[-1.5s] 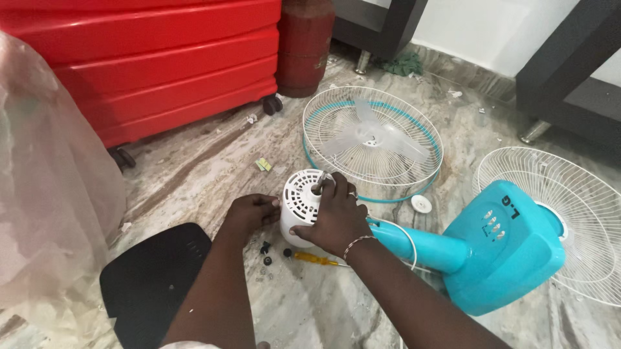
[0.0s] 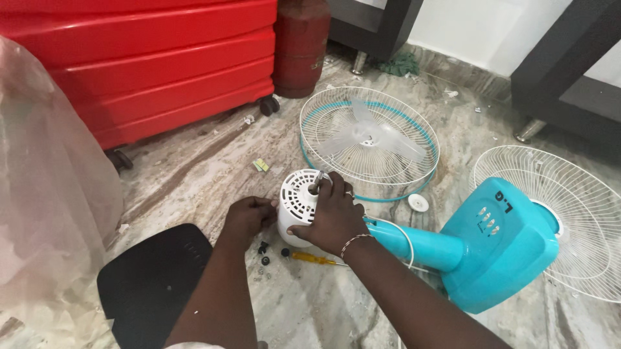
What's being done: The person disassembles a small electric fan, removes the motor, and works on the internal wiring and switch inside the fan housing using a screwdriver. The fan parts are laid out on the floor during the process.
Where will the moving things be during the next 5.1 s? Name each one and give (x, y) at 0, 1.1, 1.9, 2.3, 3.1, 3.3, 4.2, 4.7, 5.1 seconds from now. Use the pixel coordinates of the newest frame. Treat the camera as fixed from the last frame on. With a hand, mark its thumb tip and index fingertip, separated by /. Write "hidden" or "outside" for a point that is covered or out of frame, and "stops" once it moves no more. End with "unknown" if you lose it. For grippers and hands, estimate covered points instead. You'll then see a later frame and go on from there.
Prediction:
left hand: (272, 206)/(271, 204) (270, 195)/(273, 198) (274, 207)/(275, 200) (270, 200)/(275, 195) (272, 204)/(274, 200) (272, 202)/(276, 197) stops
right hand: (291, 234)/(322, 181) (291, 233)/(322, 180) (292, 235)/(322, 182) (291, 235)/(321, 183) (292, 234)/(324, 183) (292, 233)/(324, 183) (294, 231)/(323, 184) (304, 230)/(321, 179) (299, 210)/(334, 147)

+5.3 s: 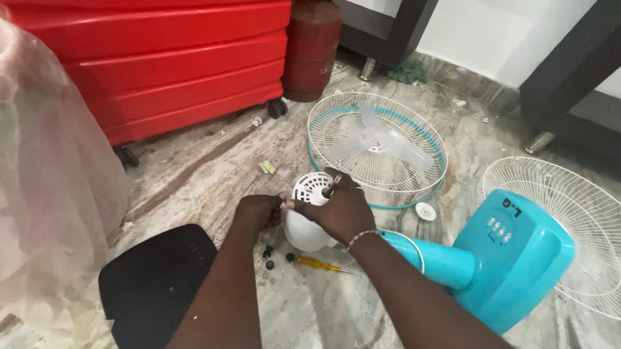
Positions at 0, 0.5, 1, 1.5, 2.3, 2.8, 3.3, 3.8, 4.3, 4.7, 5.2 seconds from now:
teal fan body with white motor: (444, 265) (446, 264) (447, 264) (444, 261) (443, 267) (416, 270) (445, 262) (418, 248) (379, 221) (389, 222) (381, 214)
black push-button switch with wires: hidden hidden hidden hidden hidden hidden hidden outside outside outside (518, 297)
left hand: (281, 199)/(281, 206) (284, 203)/(285, 202) (285, 206)/(288, 200) (282, 209)/(284, 198) (286, 166)/(280, 169) (313, 176)/(302, 178) (305, 167)/(301, 175) (291, 151)/(281, 140) (432, 233)/(404, 204) (403, 234)/(380, 216) (391, 235)/(370, 210)
right hand: (289, 210)/(331, 171) (287, 200)/(327, 169) (290, 199)/(325, 173) (287, 199)/(324, 169) (307, 207)/(332, 166) (391, 228)/(388, 192) (540, 229)/(587, 204) (479, 237)/(502, 215) (389, 261)/(437, 192) (441, 242)/(446, 228) (405, 271)/(426, 257)

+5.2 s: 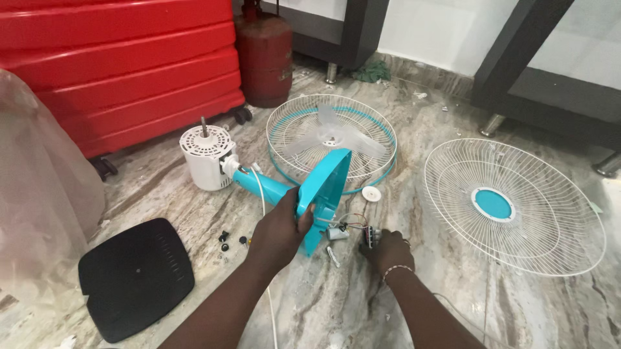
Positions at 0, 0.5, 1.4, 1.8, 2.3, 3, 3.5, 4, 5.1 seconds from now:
teal fan body with white motor: (307, 192) (293, 190) (281, 179) (285, 186) (277, 179) (262, 166) (260, 159) (262, 161) (246, 154)
black push-button switch with wires: (371, 238) (349, 208) (300, 165) (324, 179) (304, 170) (304, 214) (308, 218) (252, 161) (133, 142)
left hand: (312, 208)/(301, 190) (291, 204)/(281, 190) (263, 180)/(253, 169) (281, 193)/(270, 178) (254, 163)/(246, 156) (218, 134)/(224, 139) (206, 132)/(218, 135) (217, 135)/(225, 142) (193, 125)/(206, 130)
right hand: (360, 250)/(382, 236) (352, 221)/(366, 199) (342, 188)/(358, 170) (356, 195)/(375, 183) (350, 196)/(364, 184) (321, 224)/(334, 217) (327, 226)/(328, 233) (356, 183)/(354, 185) (342, 169)/(335, 176)

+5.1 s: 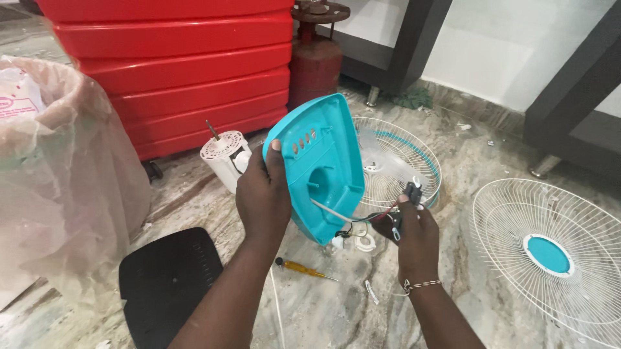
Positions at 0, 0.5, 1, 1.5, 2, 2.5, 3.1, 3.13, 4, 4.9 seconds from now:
teal fan body with white motor: (316, 176) (323, 188) (318, 192) (308, 186) (312, 194) (303, 190) (289, 189) (289, 189) (263, 185) (236, 163)
black push-button switch with wires: (408, 204) (408, 209) (392, 210) (383, 225) (368, 219) (356, 226) (340, 242) (340, 240) (326, 236) (347, 223)
left hand: (274, 145)/(278, 149) (292, 153)/(289, 153) (284, 143)/(283, 147) (264, 131)/(272, 149) (273, 140)/(276, 146) (252, 139)/(262, 153) (226, 138)/(246, 152) (224, 138)/(244, 152) (171, 143)/(210, 161) (110, 126)/(164, 144)
right hand: (404, 200)/(394, 206) (409, 197)/(399, 212) (381, 209)/(380, 221) (390, 212)/(374, 224) (366, 208)/(359, 224) (351, 220)/(352, 240) (326, 245)/(329, 240) (326, 245)/(329, 240) (317, 237)/(301, 233) (334, 222)/(328, 224)

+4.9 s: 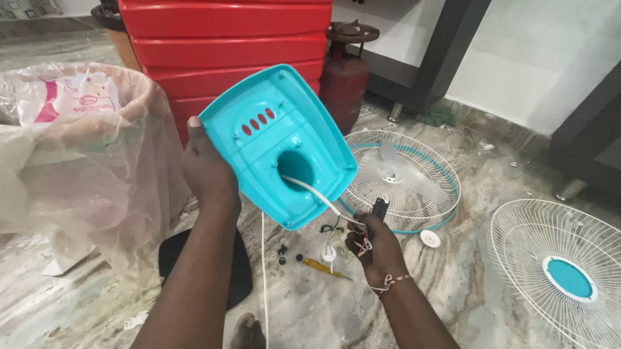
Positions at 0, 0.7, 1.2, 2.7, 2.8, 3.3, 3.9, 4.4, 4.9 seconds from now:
teal fan body with white motor: (283, 155) (293, 167) (259, 193) (222, 187) (218, 186) (216, 194) (232, 211) (262, 190) (312, 152)
black push-button switch with wires: (376, 217) (405, 207) (378, 221) (333, 251) (332, 254) (322, 274) (322, 295) (337, 284) (391, 248)
white power cord: (264, 271) (264, 271) (264, 271) (264, 271) (264, 271) (363, 223) (337, 199) (397, 198) (448, 215)
left hand: (192, 119)/(226, 137) (208, 152)/(238, 167) (147, 193)/(185, 177) (121, 192)/(154, 171) (116, 189)/(149, 173) (115, 188)/(152, 170) (135, 190)/(169, 181) (165, 179)/(204, 160) (220, 159)/(255, 145)
right hand: (363, 216)/(357, 217) (389, 205)/(387, 207) (362, 221)/(365, 222) (333, 235)/(322, 241) (326, 237)/(313, 244) (358, 207)/(352, 209) (325, 191)/(321, 176) (387, 187)/(385, 170) (441, 179)/(448, 170)

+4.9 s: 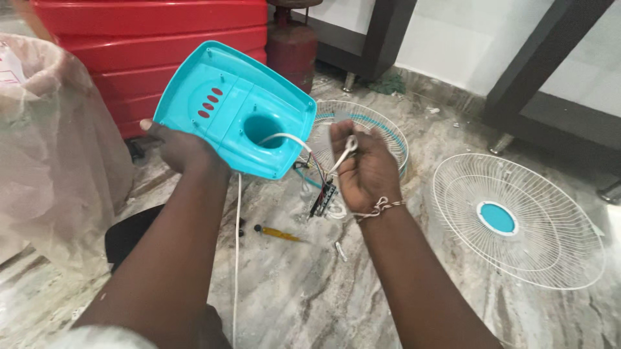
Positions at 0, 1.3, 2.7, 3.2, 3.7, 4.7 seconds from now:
teal fan body with white motor: (244, 116) (257, 134) (262, 151) (266, 150) (270, 146) (284, 149)
black push-button switch with wires: (323, 199) (304, 216) (310, 170) (298, 184) (297, 181) (304, 180)
white power cord: (348, 147) (349, 193) (222, 271) stops
left hand: (142, 125)/(184, 112) (171, 129)/(210, 126) (186, 149)/(213, 147) (187, 157)/(215, 149) (256, 163)/(213, 136) (269, 159)/(260, 137)
right hand: (360, 129)/(368, 122) (361, 195)/(360, 184) (307, 144)/(291, 137) (302, 162)/(294, 150) (304, 155)/(295, 147) (308, 157)/(304, 141)

